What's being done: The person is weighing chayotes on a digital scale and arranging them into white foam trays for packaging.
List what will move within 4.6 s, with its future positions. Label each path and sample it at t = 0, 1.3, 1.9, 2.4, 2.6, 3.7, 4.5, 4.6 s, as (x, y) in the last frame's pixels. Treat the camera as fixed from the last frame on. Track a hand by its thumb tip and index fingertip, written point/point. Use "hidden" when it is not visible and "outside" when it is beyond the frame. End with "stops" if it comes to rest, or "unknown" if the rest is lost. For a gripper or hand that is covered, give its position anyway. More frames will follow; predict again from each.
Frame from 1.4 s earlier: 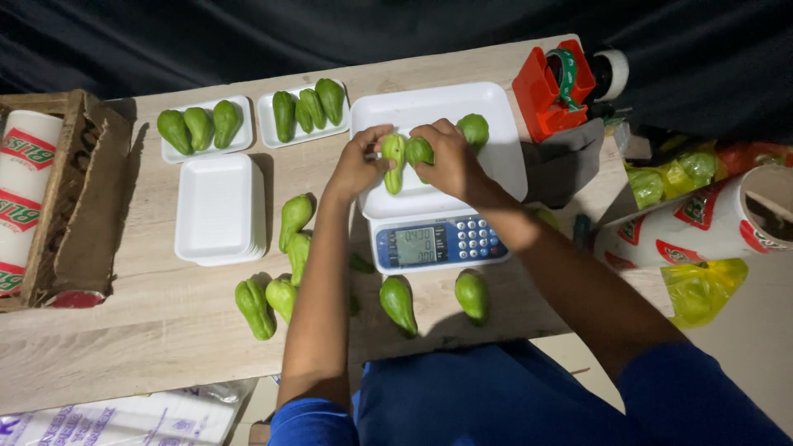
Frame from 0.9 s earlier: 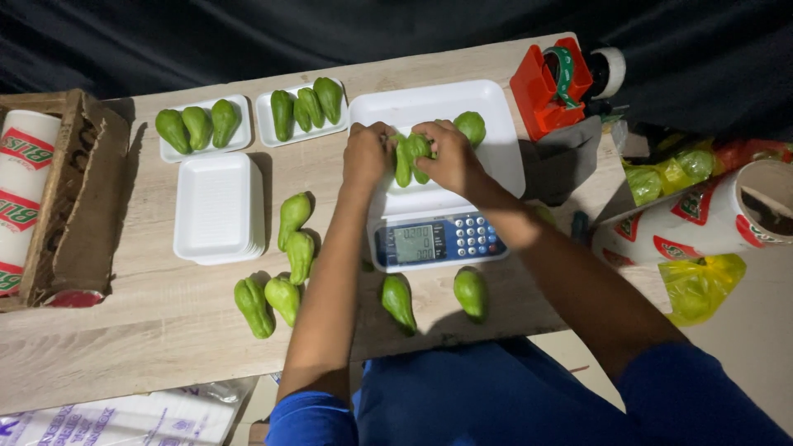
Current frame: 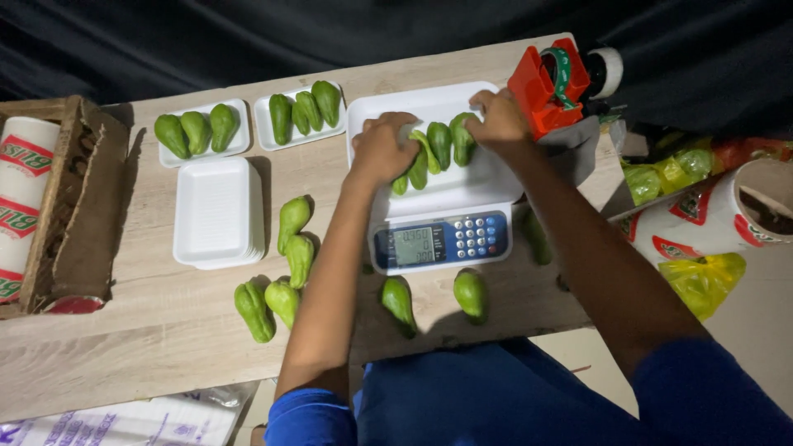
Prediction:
thin pale chayote: (426, 150) (437, 175) (434, 172) (432, 169) stops
small dark green chayote: (439, 144) (456, 160) (451, 160) stops
plump green chayote: (462, 138) (473, 144) (468, 142) (468, 144) (471, 144) (469, 152) stops
left hand: (414, 144)/(416, 119) (464, 166)/(447, 148) (440, 158)/(432, 145) (433, 143)/(431, 144) (434, 140)/(433, 144) (421, 186)/(406, 150) (402, 187)/(398, 140) (397, 208)/(392, 149)
right hand: (466, 121)/(469, 105) (474, 157)/(468, 121) (461, 181)/(467, 117) (463, 178)/(469, 120) (454, 180)/(457, 130) (470, 184)/(457, 130) stops

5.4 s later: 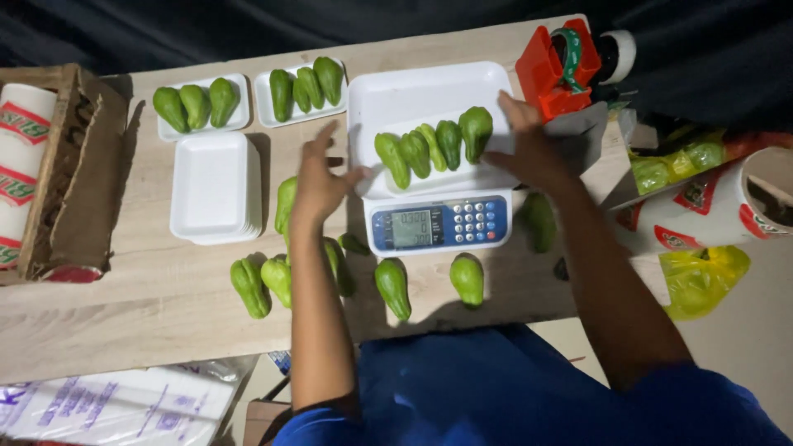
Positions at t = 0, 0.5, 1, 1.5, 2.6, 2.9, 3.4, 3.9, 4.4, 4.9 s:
white foam tray: (434, 167) (434, 167) (434, 167) (444, 157) (299, 177) (215, 209) (83, 211) (116, 205) (139, 201) (145, 194)
long green chayote: (392, 159) (392, 159) (392, 159) (392, 159) (252, 193) (175, 241) (100, 248) (126, 241) (135, 232) (142, 226)
ridged green chayote: (415, 152) (415, 152) (415, 152) (415, 152) (269, 178) (188, 222) (90, 227) (123, 220) (139, 210) (144, 206)
thin pale chayote: (432, 145) (432, 145) (432, 145) (432, 145) (286, 163) (201, 200) (84, 210) (118, 206) (138, 198) (147, 193)
small dark green chayote: (449, 142) (449, 142) (449, 142) (449, 142) (300, 153) (210, 185) (76, 192) (116, 191) (138, 186) (147, 180)
plump green chayote: (475, 131) (475, 131) (475, 131) (475, 131) (327, 131) (231, 156) (70, 166) (109, 168) (137, 166) (147, 159)
left hand: (365, 172)/(333, 122) (230, 197)/(206, 189) (357, 167)/(350, 153) (393, 146)/(373, 142) (207, 162)/(241, 169) (123, 219)/(156, 215) (30, 248)/(58, 244) (81, 241)/(92, 239) (94, 224)/(126, 238) (107, 243)/(114, 249)
right hand: (484, 157)/(500, 96) (507, 155)/(534, 110) (492, 131)/(511, 107) (475, 135)/(491, 116) (338, 147)/(336, 105) (247, 171)/(245, 127) (285, 169)/(295, 144) (379, 167)/(370, 165) (339, 208)/(335, 184) (243, 149)/(246, 139)

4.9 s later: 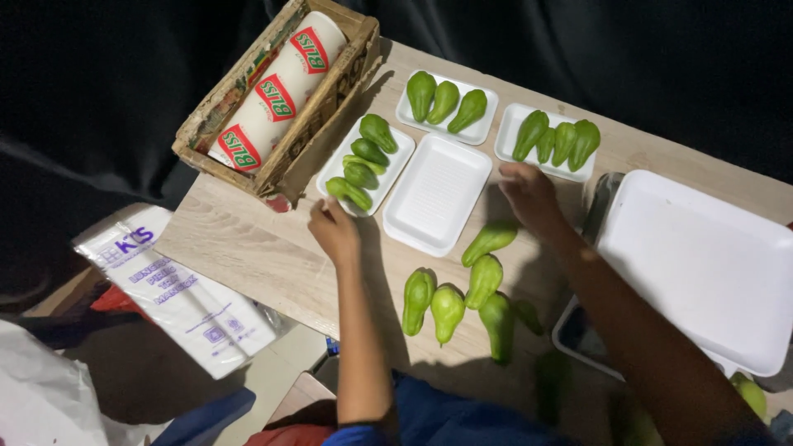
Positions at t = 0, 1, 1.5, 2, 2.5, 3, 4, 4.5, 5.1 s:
white foam tray: (437, 192) (527, 189) (677, 266) stops
dark pear-shaped chayote: (551, 384) (551, 384) (551, 384) (551, 384) (558, 378) (705, 265) (692, 261) stops
smooth pear-shaped chayote: (629, 419) (629, 419) (629, 419) (629, 419) (628, 411) (746, 285) (732, 283) stops
left hand: (330, 197)/(324, 200) (452, 217)/(449, 206) (615, 254)/(624, 242) (589, 331)/(575, 317) (593, 405)/(554, 360) (731, 287)/(702, 240) (682, 254)/(672, 233) (468, 280)/(459, 310) (403, 297)/(396, 301)
right hand: (500, 181)/(499, 169) (608, 194)/(603, 183) (750, 308)/(759, 304) (699, 420)/(699, 406) (633, 437)/(661, 406) (735, 302)/(790, 286) outside (719, 399)/(756, 385) (718, 395)/(755, 390)

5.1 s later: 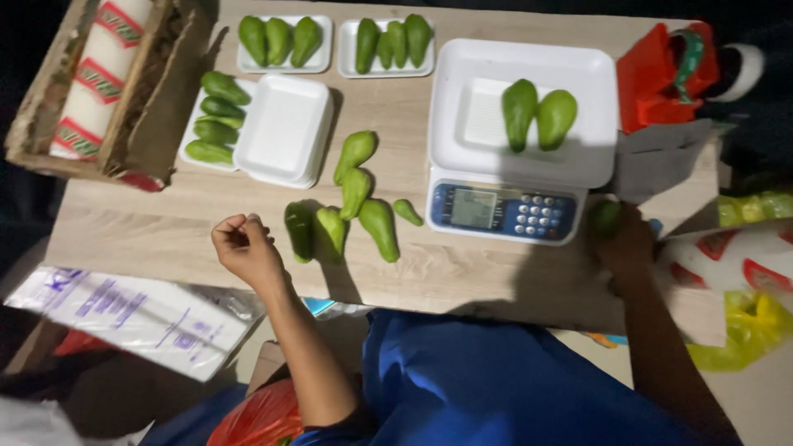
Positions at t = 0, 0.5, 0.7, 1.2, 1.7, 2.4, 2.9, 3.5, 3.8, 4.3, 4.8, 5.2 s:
pale green chayote: (330, 232) (330, 232) (328, 225) (334, 233) (425, 125) (490, 101) (488, 97) (482, 101) (482, 101) (482, 101) (472, 104) (490, 151)
left hand: (249, 219)/(242, 223) (312, 238)/(305, 229) (348, 240)/(316, 235) (320, 248)/(316, 238) (431, 147)/(411, 116) (492, 115)/(469, 90) (496, 112)/(465, 83) (441, 65)/(415, 47) (476, 113)/(462, 94) (460, 225)/(457, 223) (404, 218)/(407, 218) (352, 150)/(340, 128)
right hand: (587, 226)/(620, 211) (597, 225)/(624, 202) (598, 225)/(621, 205) (595, 234)/(624, 201) (612, 200)/(647, 166) (548, 146)/(569, 106) (547, 140)/(572, 95) (558, 138)/(582, 91) (575, 142)/(596, 100) (561, 116)/(563, 84) (456, 116)/(473, 82) (472, 164)/(475, 131)

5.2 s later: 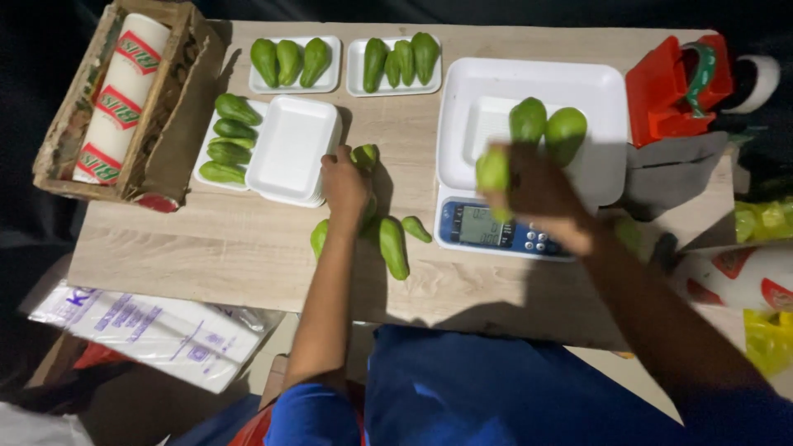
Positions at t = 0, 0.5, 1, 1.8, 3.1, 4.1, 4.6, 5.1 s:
pale green chayote: (494, 177) (480, 280) (474, 279) (477, 280) (485, 274) stops
curved green chayote: (363, 159) (347, 122) (476, 122) (491, 127) (495, 117) (373, 137) (393, 158) (380, 169)
green chayote: (623, 235) (623, 235) (623, 235) (623, 235) (623, 235) (618, 236) (611, 226) (607, 264)
left hand: (359, 172)/(347, 152) (360, 119)/(338, 109) (500, 113)/(471, 95) (505, 114)/(475, 108) (513, 138)/(493, 89) (391, 143)/(367, 132) (412, 159)/(382, 146) (396, 191)/(373, 178)
right hand: (477, 191)/(480, 158) (475, 299)/(467, 259) (472, 300)/(465, 262) (474, 299)/(466, 260) (480, 288)/(479, 265) (625, 244)/(631, 217) (596, 233)/(626, 205) (592, 273)/(616, 241)

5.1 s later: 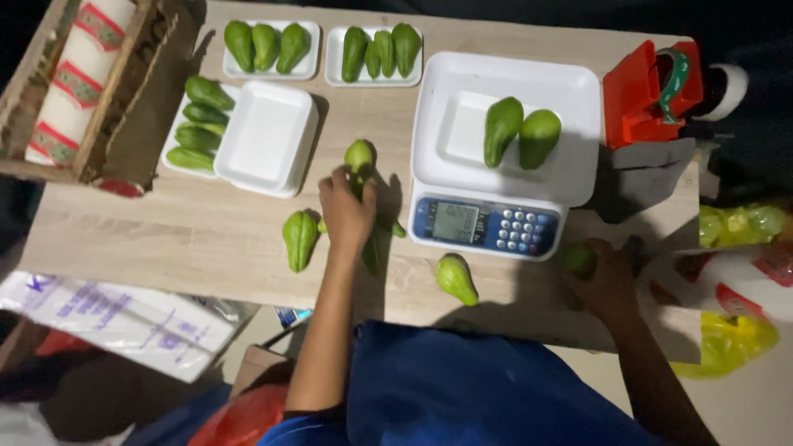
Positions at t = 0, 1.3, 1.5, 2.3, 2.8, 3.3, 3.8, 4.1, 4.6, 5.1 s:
green chayote: (577, 263) (510, 283) stops
left hand: (370, 183)/(347, 169) (391, 437)/(389, 438) outside outside outside outside outside outside outside outside
right hand: (562, 271)/(587, 241) (388, 405)/(374, 405) outside outside outside outside outside outside outside outside

